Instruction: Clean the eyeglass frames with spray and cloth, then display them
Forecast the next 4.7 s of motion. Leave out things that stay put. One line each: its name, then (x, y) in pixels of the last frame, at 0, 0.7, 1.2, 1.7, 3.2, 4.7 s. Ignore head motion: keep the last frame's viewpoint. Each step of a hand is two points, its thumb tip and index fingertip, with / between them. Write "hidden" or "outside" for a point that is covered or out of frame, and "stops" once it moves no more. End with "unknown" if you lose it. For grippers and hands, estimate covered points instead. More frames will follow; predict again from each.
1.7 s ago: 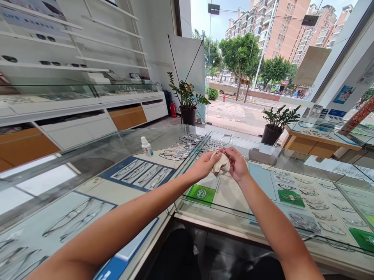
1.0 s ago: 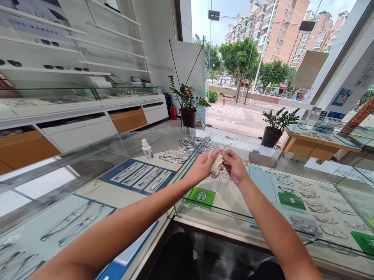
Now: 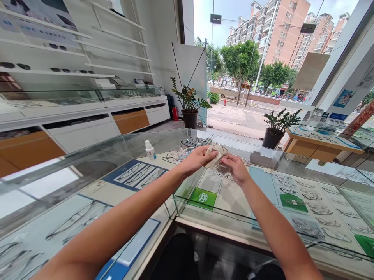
beige cleaning cloth: (215, 156) (216, 156) (212, 158) (208, 151) (160, 129) (170, 128)
thin light metal eyeglasses: (221, 159) (219, 167) (217, 167) (219, 151) (201, 108) (212, 116)
left hand: (221, 153)/(220, 156) (221, 147)/(218, 151) (222, 150)/(209, 148) (204, 136)/(203, 137) (194, 112)/(171, 101) (198, 122)/(188, 111)
right hand: (220, 158)/(221, 162) (219, 159)/(219, 163) (217, 163)/(218, 168) (228, 153)/(229, 157) (220, 124)/(225, 107) (232, 128)/(235, 117)

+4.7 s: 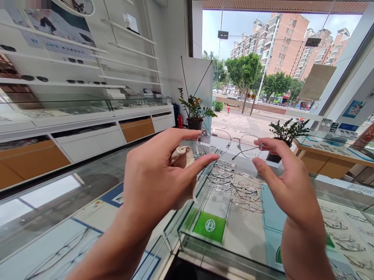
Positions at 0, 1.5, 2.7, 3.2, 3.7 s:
beige cleaning cloth: (183, 162) (186, 160) (188, 158) (191, 163) (191, 171)
left hand: (218, 153)/(204, 137) (217, 148)/(202, 130) (214, 153)/(188, 120) (221, 152)/(196, 123) (221, 158)/(193, 125)
right hand: (254, 157)/(256, 141) (251, 158)/(254, 139) (274, 143)/(261, 135) (272, 142)/(266, 137) (272, 143)/(265, 140)

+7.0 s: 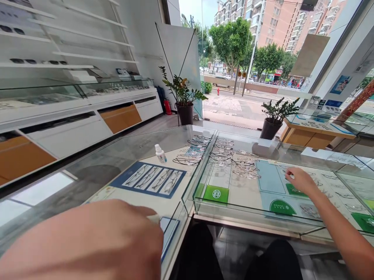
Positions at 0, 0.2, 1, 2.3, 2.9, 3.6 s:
beige cleaning cloth: hidden hidden (202, 193) (205, 193) (205, 191) (203, 182)
right hand: (283, 170)/(282, 171) (291, 183)/(290, 177) (229, 139)/(228, 141) (205, 139)/(207, 135) (211, 131)/(212, 131) (320, 211)/(328, 227)

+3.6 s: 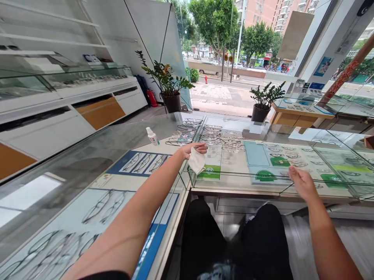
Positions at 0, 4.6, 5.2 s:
glass display case door: (245, 191) (229, 203) (227, 203)
right hand: (288, 167)/(295, 180) (266, 224)/(278, 232) (241, 205)/(248, 211)

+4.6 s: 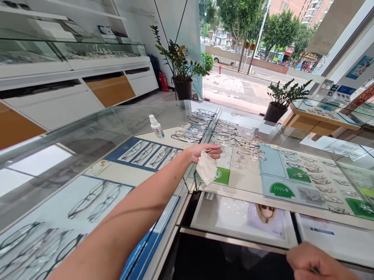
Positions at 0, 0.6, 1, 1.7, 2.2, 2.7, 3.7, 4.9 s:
beige cleaning cloth: (206, 168) (204, 169) (201, 166) (201, 160) (201, 162) (200, 162) (193, 158) (195, 162)
thin light metal eyeglasses: (248, 155) (248, 155) (248, 155) (248, 155) (245, 150) (248, 152) (272, 192) (273, 186)
glass display case door: (240, 222) (237, 222) (237, 224) (242, 232) stops
left hand: (222, 147)/(209, 150) (220, 147)/(207, 149) (217, 145)/(204, 147) (213, 142)/(203, 144) (216, 142)/(204, 144) (215, 141)/(203, 145) (206, 140)/(195, 141) (208, 143)/(194, 143)
right hand: (290, 269)/(302, 277) (256, 230)/(264, 239) (259, 234)/(265, 255) (257, 174)/(256, 178) (247, 151)/(249, 149) (255, 153)/(254, 154) (277, 191)/(275, 191) (278, 182)/(276, 185)

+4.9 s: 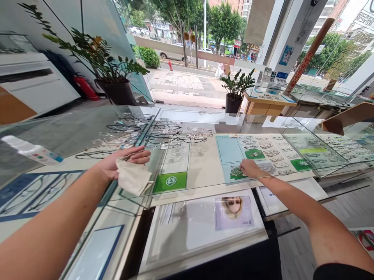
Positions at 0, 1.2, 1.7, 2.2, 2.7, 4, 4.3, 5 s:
beige cleaning cloth: (134, 177) (135, 180) (141, 177) (142, 176) (144, 176) (140, 174) (138, 174) (130, 184)
thin light metal eyeglasses: (237, 172) (229, 157) stops
dark-rimmed eyeglasses: (193, 140) (193, 140) (193, 140) (191, 140) (197, 139) (197, 231) (196, 190) (226, 148)
left hand: (146, 151)/(128, 156) (147, 151)/(130, 158) (152, 149)/(136, 156) (156, 149)/(139, 157) (157, 148)/(140, 156) (153, 148)/(137, 154) (151, 148)/(136, 154) (144, 155)/(125, 162)
right hand: (242, 167)/(241, 169) (234, 156)/(233, 157) (201, 218)/(212, 212) (194, 139)/(194, 140) (204, 136)/(203, 139) (212, 224)/(212, 229) (207, 189)/(205, 190) (230, 148)/(228, 148)

